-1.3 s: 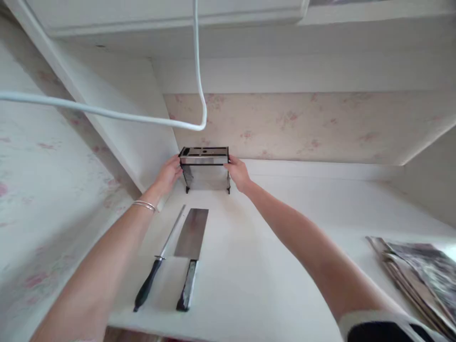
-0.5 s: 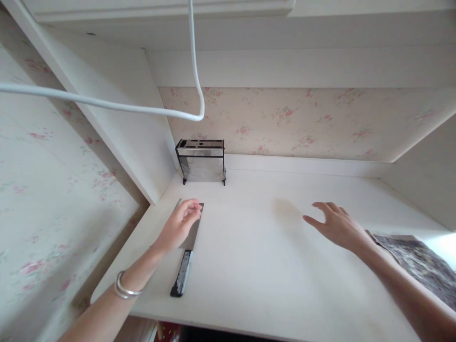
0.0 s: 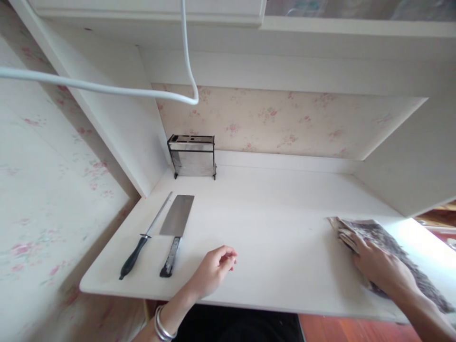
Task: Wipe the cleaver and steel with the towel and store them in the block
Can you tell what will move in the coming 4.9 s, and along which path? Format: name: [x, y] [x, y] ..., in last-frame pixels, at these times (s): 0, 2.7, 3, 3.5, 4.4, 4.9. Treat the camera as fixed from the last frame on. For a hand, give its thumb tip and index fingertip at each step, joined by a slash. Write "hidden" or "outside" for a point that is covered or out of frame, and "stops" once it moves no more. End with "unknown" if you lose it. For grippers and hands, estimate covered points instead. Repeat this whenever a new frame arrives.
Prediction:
gray-brown patterned towel: [385, 256] [216, 228] stops
left hand: [235, 258]/[238, 258] [227, 254]/[231, 240] [231, 266]/[238, 260] [234, 267]/[241, 262] [246, 276]/[249, 280] [245, 276]/[249, 278]
right hand: [354, 251]/[347, 235] [278, 247]/[267, 239] [251, 237]/[252, 248] [247, 247]/[251, 258] stops

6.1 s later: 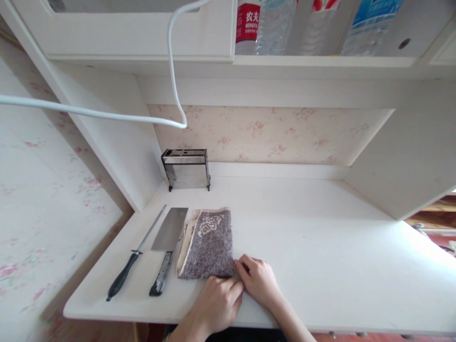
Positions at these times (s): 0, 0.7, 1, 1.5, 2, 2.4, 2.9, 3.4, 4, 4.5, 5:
metal knife block: [187, 169] [187, 169] [187, 169] [187, 169] [187, 169] [187, 169] [187, 169] [187, 169] [187, 169] [187, 169] [203, 165]
left hand: [238, 292]/[241, 295] [238, 292]/[240, 296] [238, 291]/[240, 296] [238, 291]/[240, 296] [238, 290]/[240, 295] [238, 291]/[240, 296] [236, 289]/[240, 294] [225, 271]/[230, 276] [156, 160]/[158, 159] [159, 151]/[169, 154] [177, 148]/[186, 148]
right hand: [239, 260]/[243, 274] [239, 260]/[244, 273] [239, 261]/[244, 273] [238, 261]/[243, 273] [238, 260]/[243, 274] [238, 261]/[242, 274] [239, 260]/[242, 273] [250, 238]/[247, 246] [203, 177]/[206, 169] [193, 163]/[198, 157] [218, 159]/[218, 152]

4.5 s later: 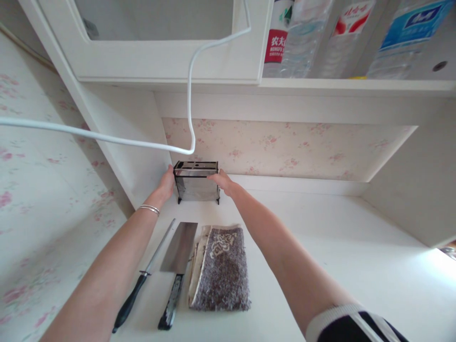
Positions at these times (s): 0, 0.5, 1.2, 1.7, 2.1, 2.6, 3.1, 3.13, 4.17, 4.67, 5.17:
metal knife block: [197, 181] [215, 179] [260, 184] [257, 186] stops
gray-brown patterned towel: [220, 269] [220, 269] [220, 269] [220, 269] [220, 269] [220, 269] [235, 269] [234, 270] [287, 234] [292, 249] [296, 244]
cleaver: [179, 258] [179, 258] [179, 258] [179, 258] [179, 258] [179, 258] [178, 255] [178, 255] [257, 224] [264, 228] [262, 227]
left hand: [172, 165]/[181, 167] [192, 164]/[201, 163] [245, 169]/[251, 168] [243, 176]/[245, 171] [229, 184]/[229, 182] [192, 274]/[194, 273] [182, 290]/[174, 295] [182, 290]/[174, 294] [266, 268]/[260, 262] [266, 275]/[264, 265] [268, 280]/[266, 270]
right hand: [206, 178]/[210, 171] [232, 175]/[232, 168] [283, 185]/[281, 175] [279, 186]/[277, 176] [275, 209]/[276, 205] [232, 264]/[243, 268] [248, 253]/[244, 252] [249, 254]/[244, 254] [288, 245]/[283, 234] [293, 245]/[283, 245] unknown

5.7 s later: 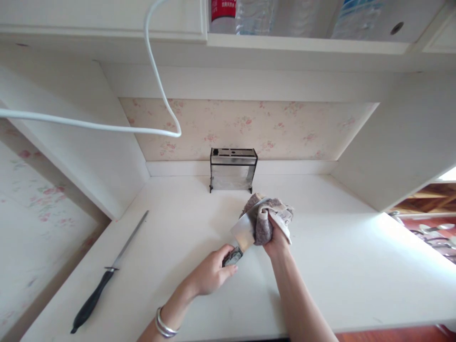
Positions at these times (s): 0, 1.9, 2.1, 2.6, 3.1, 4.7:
gray-brown patterned towel: [269, 218] [264, 220] [271, 216] [273, 218] [233, 227] hidden
cleaver: [244, 234] [240, 234] [245, 236] [234, 209] [236, 208] [236, 213]
left hand: [238, 268]/[240, 259] [221, 240]/[226, 255] [223, 243]/[227, 259] [220, 243]/[220, 242] [219, 247]/[220, 243] [216, 252]/[217, 265]
right hand: [267, 213]/[271, 208] [261, 219]/[266, 210] [270, 213]/[272, 208] [286, 212]/[273, 204] [231, 230]/[234, 227] unknown

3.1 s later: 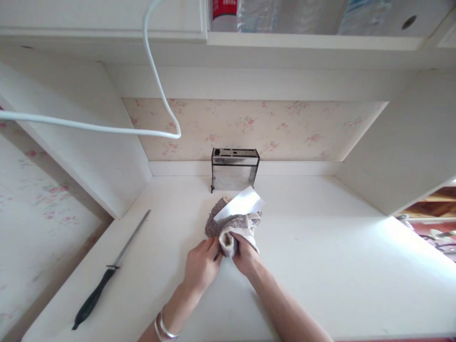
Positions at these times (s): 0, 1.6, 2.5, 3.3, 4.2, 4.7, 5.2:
gray-brown patterned towel: [234, 228] hidden [250, 222] [254, 223] [251, 231] [245, 224] [265, 210]
cleaver: [237, 209] [235, 214] [213, 207] [245, 228] [225, 214] [231, 238] [219, 247]
left hand: [218, 248]/[220, 244] [214, 253]/[216, 266] [197, 253]/[190, 259] [219, 269]/[231, 257] [198, 255]/[208, 262] [205, 265]/[213, 277] [182, 275]/[192, 290]

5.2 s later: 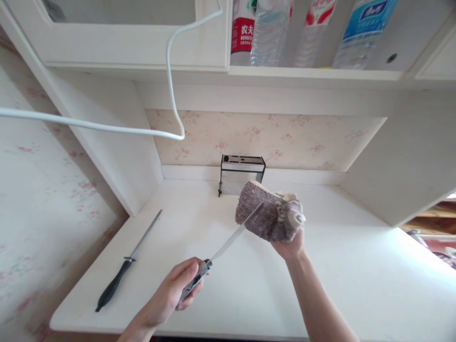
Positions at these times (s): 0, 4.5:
gray-brown patterned towel: [271, 212] [121, 238]
cleaver: [229, 242] [249, 245]
left hand: [198, 263]/[206, 278] [120, 253]/[123, 231]
right hand: [286, 209]/[277, 202] [174, 242]/[176, 240]

